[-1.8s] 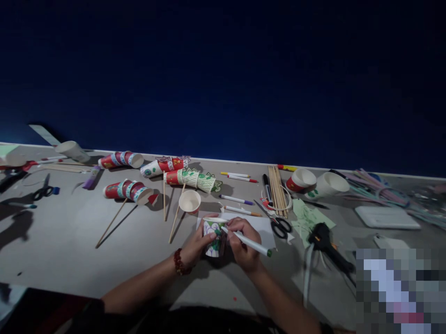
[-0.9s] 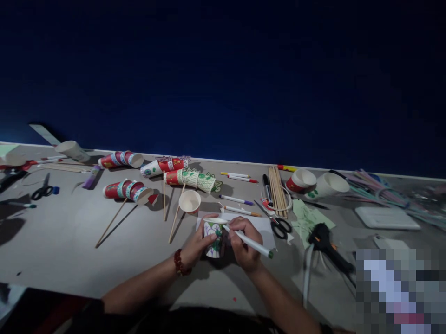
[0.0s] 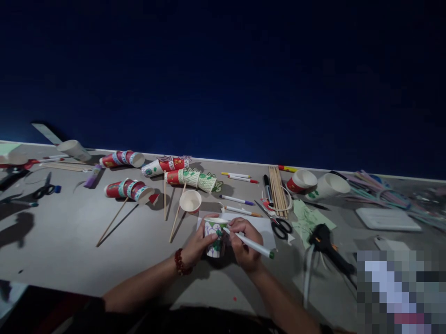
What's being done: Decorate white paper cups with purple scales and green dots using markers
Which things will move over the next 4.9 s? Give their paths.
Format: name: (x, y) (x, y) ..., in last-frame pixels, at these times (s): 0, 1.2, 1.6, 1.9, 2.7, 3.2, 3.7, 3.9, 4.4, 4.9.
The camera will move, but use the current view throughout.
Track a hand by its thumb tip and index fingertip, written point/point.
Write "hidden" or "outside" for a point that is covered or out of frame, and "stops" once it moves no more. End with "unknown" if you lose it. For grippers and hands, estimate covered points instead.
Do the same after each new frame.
white marker with green end: (249, 242) (249, 240) (251, 240) (257, 234) (255, 235) (250, 241) stops
right hand: (232, 231)/(230, 234) (233, 229)/(231, 231) (234, 229)/(232, 232) (241, 225)/(240, 227) (239, 224)/(237, 226) (232, 230)/(230, 234) stops

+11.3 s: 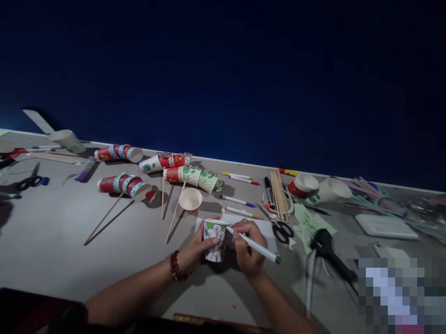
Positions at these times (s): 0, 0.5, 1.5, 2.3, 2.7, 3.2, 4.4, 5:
white marker with green end: (254, 244) (267, 233) (260, 235) (253, 250) stops
left hand: (218, 240)/(219, 220) (216, 237)/(219, 217) (212, 230)/(215, 213) (218, 239)/(217, 217) stops
right hand: (236, 231)/(234, 235) (250, 223)/(250, 225) (243, 221)/(240, 220) (232, 236)/(229, 236) (231, 235)/(228, 234) (232, 234)/(229, 235) stops

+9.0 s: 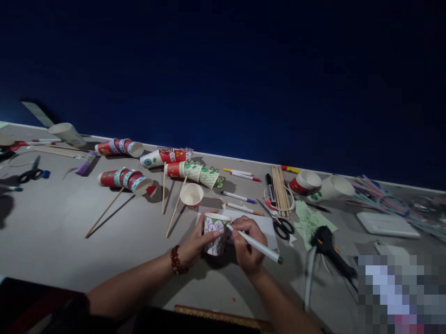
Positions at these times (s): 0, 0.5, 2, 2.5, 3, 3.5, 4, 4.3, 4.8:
white marker with green end: (255, 243) (255, 243) (254, 243) (255, 241) (252, 241) (254, 242) (255, 242) (255, 241) (265, 241)
right hand: (235, 230)/(232, 232) (235, 229)/(233, 231) (234, 230)/(232, 231) (236, 228)/(233, 230) (233, 228)/(231, 229) (236, 229)/(234, 229) (236, 228)/(234, 229) (236, 227)/(234, 229) (245, 224)/(242, 225)

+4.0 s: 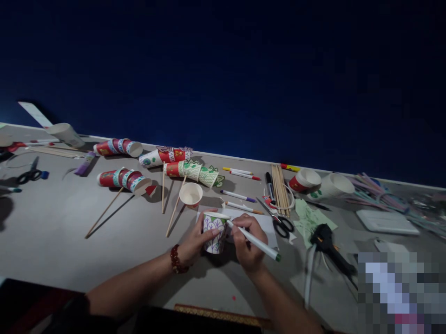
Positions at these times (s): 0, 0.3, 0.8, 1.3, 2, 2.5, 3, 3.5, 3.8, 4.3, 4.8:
white marker with green end: (254, 240) (254, 240) (264, 240) (256, 233) (254, 243) (251, 244) (253, 244) stops
right hand: (236, 227)/(233, 228) (235, 226)/(233, 228) (245, 223)/(241, 224) (238, 222)/(235, 225) (233, 230)/(231, 231) (231, 232)/(229, 231) (232, 231)/(230, 232) stops

